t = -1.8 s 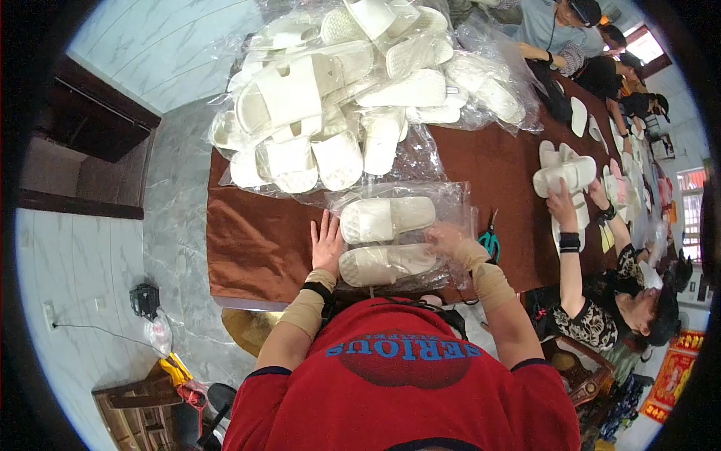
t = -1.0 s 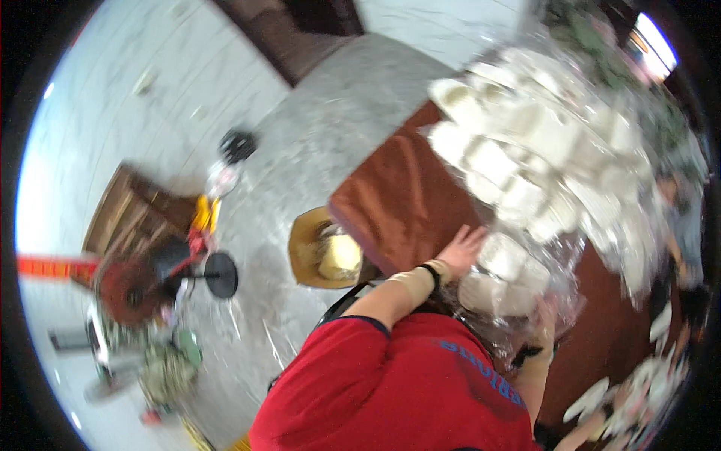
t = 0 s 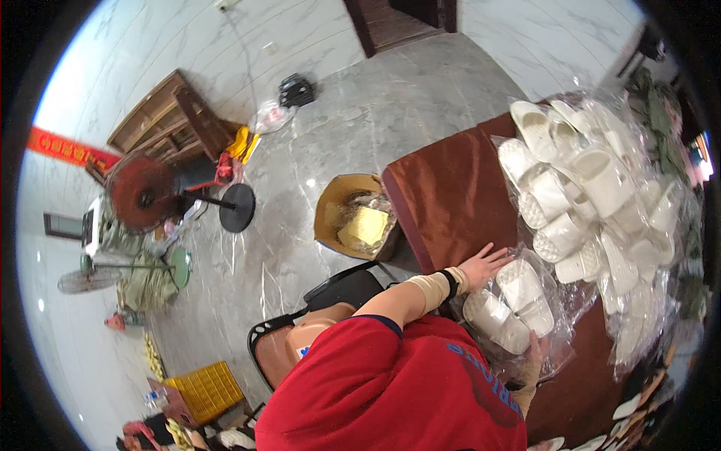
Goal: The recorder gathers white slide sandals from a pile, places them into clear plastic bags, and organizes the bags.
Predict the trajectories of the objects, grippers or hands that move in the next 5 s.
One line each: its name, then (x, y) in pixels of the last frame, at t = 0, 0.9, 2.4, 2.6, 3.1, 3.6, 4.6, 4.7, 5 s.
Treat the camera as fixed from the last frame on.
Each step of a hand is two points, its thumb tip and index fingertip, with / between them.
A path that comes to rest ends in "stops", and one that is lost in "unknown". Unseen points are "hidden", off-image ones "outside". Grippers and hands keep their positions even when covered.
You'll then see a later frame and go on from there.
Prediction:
pair of white slide sandals: (510, 307) (513, 302) (523, 314) (525, 319) (593, 402) (583, 410) hidden hidden hidden
clear plastic bag: (518, 316) (524, 304) (527, 314) (526, 315) (524, 317) (518, 311) (536, 287) stops
black chair with brown backrest: (321, 310) (321, 310) (321, 310) (321, 310) (321, 310) (321, 310) (323, 352) (321, 356) (314, 366)
tan plastic stool with blue flower sticker: (315, 333) (315, 333) (315, 333) (315, 333) (315, 333) (315, 333) (323, 349) (321, 351) (317, 370)
left hand: (488, 280)/(509, 264) (489, 275)/(504, 258) (501, 282)/(518, 265) (500, 277)/(514, 259) (500, 278)/(513, 260) (501, 279)/(514, 260) (274, 380)/(267, 385) (274, 384)/(267, 389) (281, 408)/(273, 412)
right hand: (528, 339)/(534, 329) (536, 324)/(532, 322) (534, 343)/(528, 340) (535, 352)/(532, 344) (575, 391)/(581, 385) (514, 352)/(526, 327) (535, 337)/(539, 314) (536, 336)/(539, 313) (546, 332)/(547, 312)

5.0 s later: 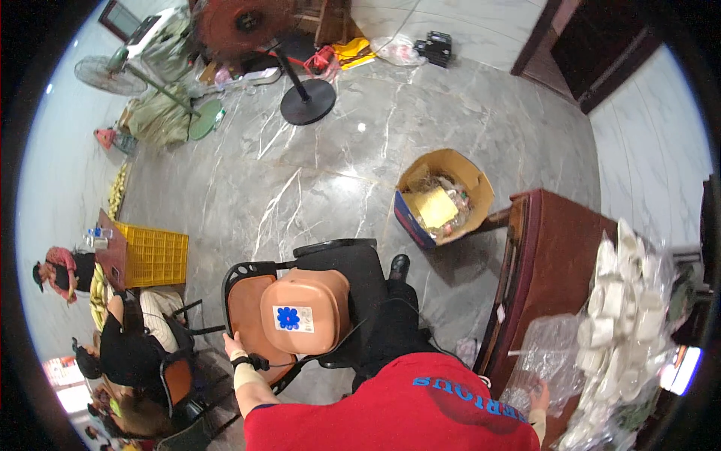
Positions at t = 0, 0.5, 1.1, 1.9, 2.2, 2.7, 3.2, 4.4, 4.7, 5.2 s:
black chair with brown backrest: (304, 307) (324, 293) stops
black pedestal fan with orange blades: (248, 23) (248, 23) (248, 23) (248, 23) (248, 23) (248, 23) (237, 37) (240, 59) (240, 68) (248, 64)
left hand: (238, 331)/(225, 331) (238, 312)/(216, 307) (266, 188)/(256, 178) (268, 181)/(265, 187) (328, 189)/(333, 198) (369, 138)/(371, 146) (425, 90)/(430, 94) (417, 75)/(421, 86) (412, 71)/(417, 83) (454, 53)/(460, 63)
right hand: (531, 395)/(541, 380) (582, 324)/(582, 325) (509, 166)/(509, 161) outside outside outside outside outside (269, 21)/(271, 23) (316, 52)/(308, 54)

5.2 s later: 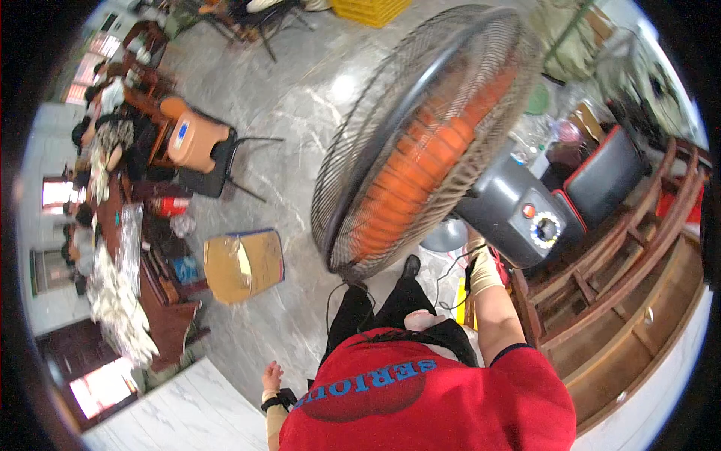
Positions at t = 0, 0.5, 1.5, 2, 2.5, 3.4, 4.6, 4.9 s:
black pedestal fan with orange blades: (439, 158) (476, 150) (440, 189) (396, 230) stops
left hand: (277, 363)/(274, 359) (284, 379)/(281, 374) (290, 376)/(285, 371) (288, 360)/(285, 355) (261, 354)/(263, 351) (191, 268)/(192, 267) (146, 267)/(147, 278) (144, 248)/(139, 253)
right hand: (464, 267)/(474, 256) (485, 240)/(487, 224) (494, 256)/(496, 243) (507, 257)/(510, 250) (391, 289)/(394, 285) (282, 126)/(283, 127) (132, 212)/(131, 209) (130, 213)/(129, 214)

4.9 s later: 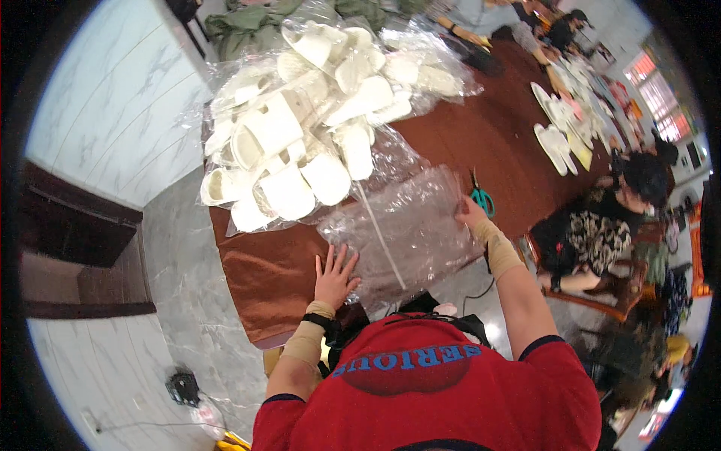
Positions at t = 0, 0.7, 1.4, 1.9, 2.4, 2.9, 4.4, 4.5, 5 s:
clear plastic bag: (403, 235) (415, 244) (415, 244) (415, 244) (415, 244) hidden hidden hidden hidden
pair of white slide sandals: (355, 147) (355, 147) (408, 212) (401, 244) (405, 246) (383, 246) (390, 240) (390, 243) (388, 235)
clear plastic bag: (381, 156) (389, 150) (442, 199) (423, 234) (429, 229) (413, 229) (400, 229) (395, 232) (398, 235)
left hand: (353, 281)/(351, 257) (362, 273)/(348, 248) (363, 251)/(342, 222) (356, 250)/(348, 238) (359, 235)/(359, 233) (350, 278)/(337, 259) (361, 273)/(349, 260) stops
right hand: (448, 214)/(452, 194) (393, 117)/(390, 113) (458, 125)/(453, 131) (474, 191)/(477, 196) (473, 196)/(475, 194) (464, 182)/(454, 184) (409, 215)/(392, 200) (408, 215)/(392, 200) (396, 221)/(378, 209)

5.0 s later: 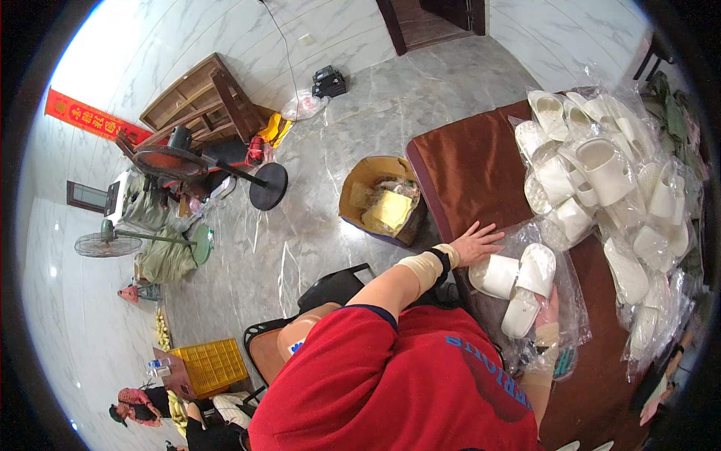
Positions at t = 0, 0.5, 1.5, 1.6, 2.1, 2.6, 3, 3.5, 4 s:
pair of white slide sandals: (518, 285) (520, 290) (536, 331) (562, 367) (531, 291) (598, 380) (602, 382) (609, 387) (609, 387)
pair of white slide sandals: (625, 268) (625, 268) (625, 268) (625, 268) (625, 268) (625, 268) (613, 249) (608, 256) (548, 339)
clear plastic bag: (625, 271) (625, 271) (625, 271) (625, 271) (625, 271) (625, 271) (617, 246) (629, 269) (554, 301)
right hand: (533, 292)/(543, 275) (538, 297)/(549, 281) (554, 347)/(565, 336) (573, 383)/(584, 377) (547, 306)/(563, 299) (615, 382)/(629, 380) (627, 201)/(637, 188) unknown

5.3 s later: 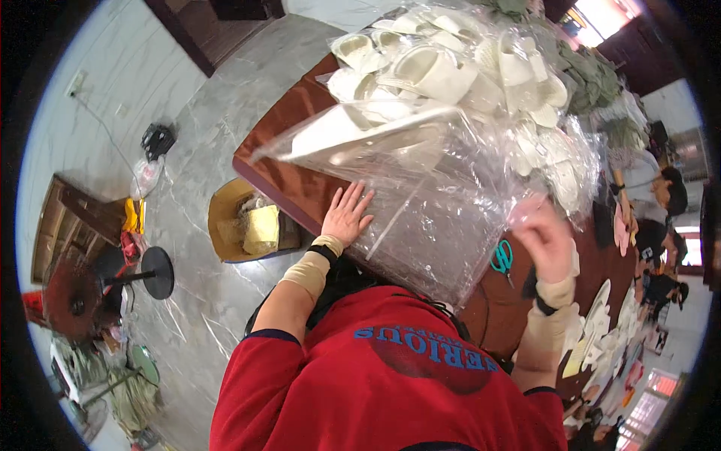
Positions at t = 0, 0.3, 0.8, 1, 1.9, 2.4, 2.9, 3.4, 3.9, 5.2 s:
pair of white slide sandals: (355, 130) (424, 225) (438, 243) (436, 244) (426, 212) (422, 219) (424, 218) (418, 219) (410, 210) (473, 213)
clear plastic bag: (394, 147) (429, 229) (444, 241) (444, 243) (423, 222) (424, 223) (427, 224) (424, 219) (424, 217) (404, 228)
right hand: (513, 225)/(513, 219) (493, 268)/(489, 265) (482, 232)/(486, 222) (443, 223)/(446, 213) (479, 258)/(482, 257) (500, 251)/(500, 246) (479, 275)/(473, 270) (442, 257)/(450, 243) (433, 240)/(443, 229) (505, 251)/(516, 243)

